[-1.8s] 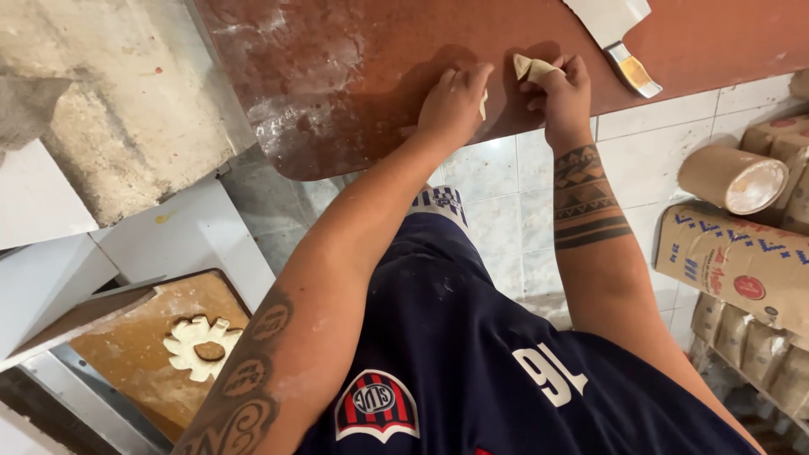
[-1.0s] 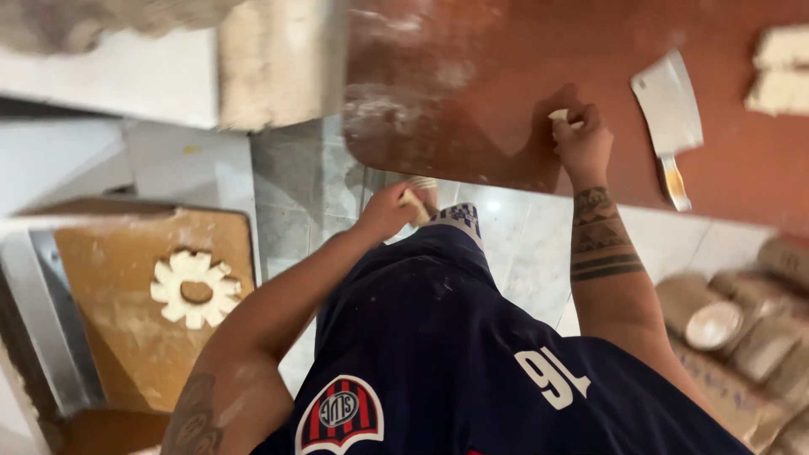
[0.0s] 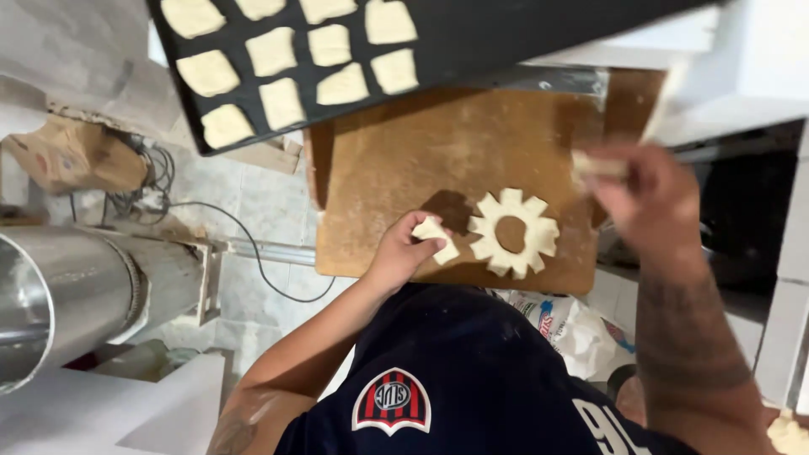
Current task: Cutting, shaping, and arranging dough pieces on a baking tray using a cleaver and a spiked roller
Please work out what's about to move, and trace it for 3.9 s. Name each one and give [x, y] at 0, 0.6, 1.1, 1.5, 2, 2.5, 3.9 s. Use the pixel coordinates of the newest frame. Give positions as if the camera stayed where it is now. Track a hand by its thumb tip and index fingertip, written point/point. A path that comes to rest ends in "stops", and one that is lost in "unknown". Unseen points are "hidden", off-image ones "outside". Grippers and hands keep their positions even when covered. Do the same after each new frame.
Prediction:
small dough square: [597, 167] [460, 64] [457, 61] [457, 61] [457, 61] [457, 61] hidden
small dough square: [444, 250] [425, 187] [461, 137] [449, 20] [448, 12] hidden hidden
small dough square: [427, 230] [400, 167] [398, 155] [395, 155] hidden hidden hidden
left hand: [445, 242]/[438, 224] [414, 179]/[412, 157] [407, 155]/[402, 142] [397, 162]/[398, 130] unknown
right hand: [587, 175]/[591, 152] [457, 54]/[465, 39] [449, 134]/[461, 122] [442, 10]/outside [576, 123]/[568, 126] [614, 269]/[617, 267] outside

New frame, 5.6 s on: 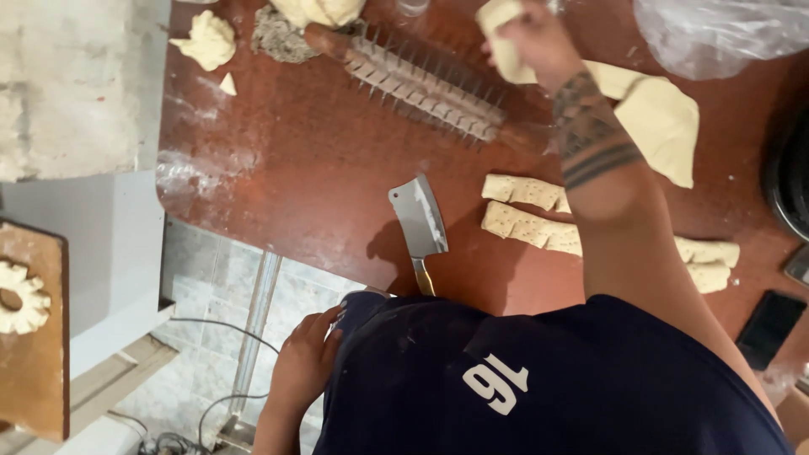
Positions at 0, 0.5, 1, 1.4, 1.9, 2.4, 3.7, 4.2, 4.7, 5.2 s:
steel cleaver: [418, 227] [418, 227] [418, 227] [418, 227] [418, 227] [418, 227] [418, 227] [412, 223] [402, 209] [309, 118]
long dough strip: [516, 48] [639, 113] [805, 201] [735, 266] [580, 272] [368, 253] [329, 232] [327, 232] [312, 226] [312, 226]
left hand: [337, 333]/[340, 309] [369, 308]/[373, 281] [497, 276]/[502, 253] [635, 228]/[656, 168] [416, 292]/[431, 271] [235, 256]/[254, 228] [194, 215]/[186, 187] [186, 199]/[189, 188] [155, 245]/[156, 229] [230, 285]/[222, 269]

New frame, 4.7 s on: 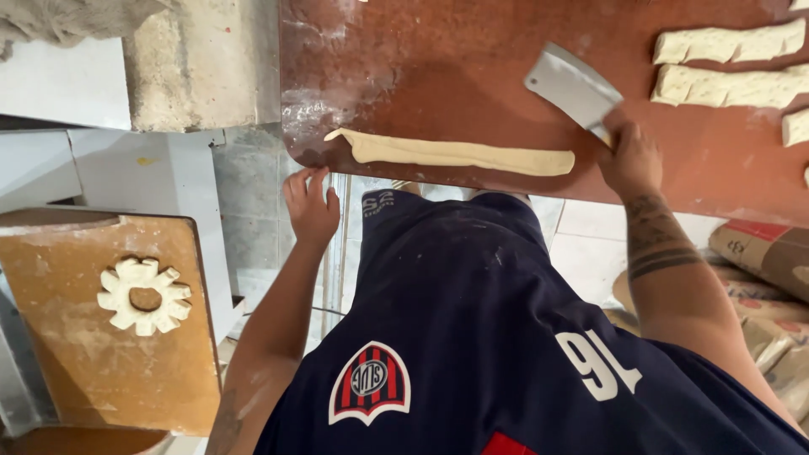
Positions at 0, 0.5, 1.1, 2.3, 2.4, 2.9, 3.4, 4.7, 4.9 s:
steel cleaver: [578, 92] outside [514, 24] stops
spiked wooden roller: outside outside outside [435, 143] [438, 144] [434, 153] [428, 160] [551, 147] [552, 147]
left hand: [327, 188]/[326, 169] [419, 213]/[411, 195] [475, 232]/[466, 220] [319, 107]/[321, 119] [318, 108]/[319, 123] [318, 119]/[324, 112] [306, 132]/[313, 126] [433, 109]/[439, 107] [439, 115]/[445, 114]
right hand: [596, 146]/[615, 136] [566, 47]/[550, 21] [686, 0]/outside [535, 169]/[539, 154] [529, 168]/[535, 153] [520, 178]/[532, 159] [518, 179]/[528, 169] [622, 172]/[637, 159] [625, 169]/[635, 158]

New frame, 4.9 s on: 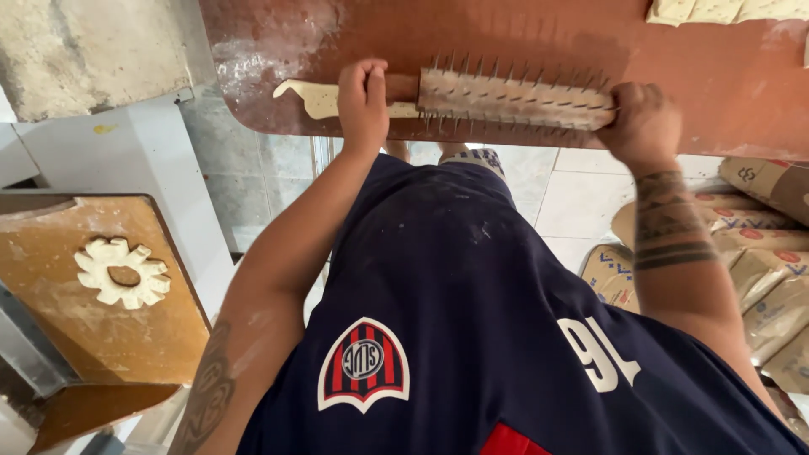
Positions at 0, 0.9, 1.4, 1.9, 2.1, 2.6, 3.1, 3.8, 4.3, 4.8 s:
steel cleaver: outside outside outside outside outside outside outside outside outside [377, 31]
spiked wooden roller: [513, 99] [513, 85] [487, 86] [363, 109] [355, 113] [356, 107] outside outside outside hidden
left hand: [376, 72]/[385, 70] [369, 59]/[381, 51] [329, 57]/[347, 46] [238, 89]/[245, 77] [216, 91]/[226, 79] [175, 74]/[188, 57] [336, 178]/[317, 167] [437, 246]/[425, 240] [432, 248]/[419, 242] [309, 155]/[296, 140]
right hand: [603, 115]/[614, 102] [609, 88]/[619, 87] [604, 74]/[618, 82] [481, 124]/[486, 105] [480, 119]/[482, 102] [491, 104]/[497, 97] [799, 6]/outside outside outside outside

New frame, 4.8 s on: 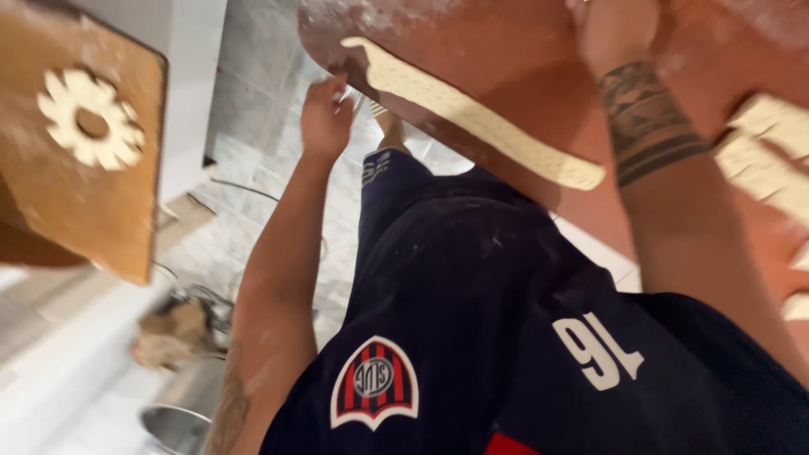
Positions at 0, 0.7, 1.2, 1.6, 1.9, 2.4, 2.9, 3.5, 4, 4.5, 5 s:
steel cleaver: [481, 4] [326, 37] [305, 22] [335, 90] [332, 70] [327, 43] [360, 60] [392, 84] [426, 95] [450, 93] [475, 101]
long dough strip: [473, 118] [470, 123] [444, 107] [444, 107] [453, 110] [452, 104] [461, 109] [473, 117] [534, 172] stops
left hand: [351, 100]/[346, 78] [353, 49]/[351, 39] [330, 23]/[323, 16] [360, 42]/[361, 11] [356, 74]/[370, 39] [361, 70]/[364, 38] [377, 76]/[385, 51] [399, 88]/[416, 59] [406, 85]/[423, 43] [422, 91]/[436, 62] [445, 109]/[461, 88]
right hand: [576, 2]/[596, 3] [363, 118]/[397, 89] [351, 105]/[377, 57] [370, 158]/[414, 137] [359, 146]/[390, 113] [356, 121]/[385, 85] [378, 142]/[408, 109] [399, 158]/[435, 128] [422, 158]/[464, 130] [443, 146]/[487, 114] [454, 158]/[497, 126]

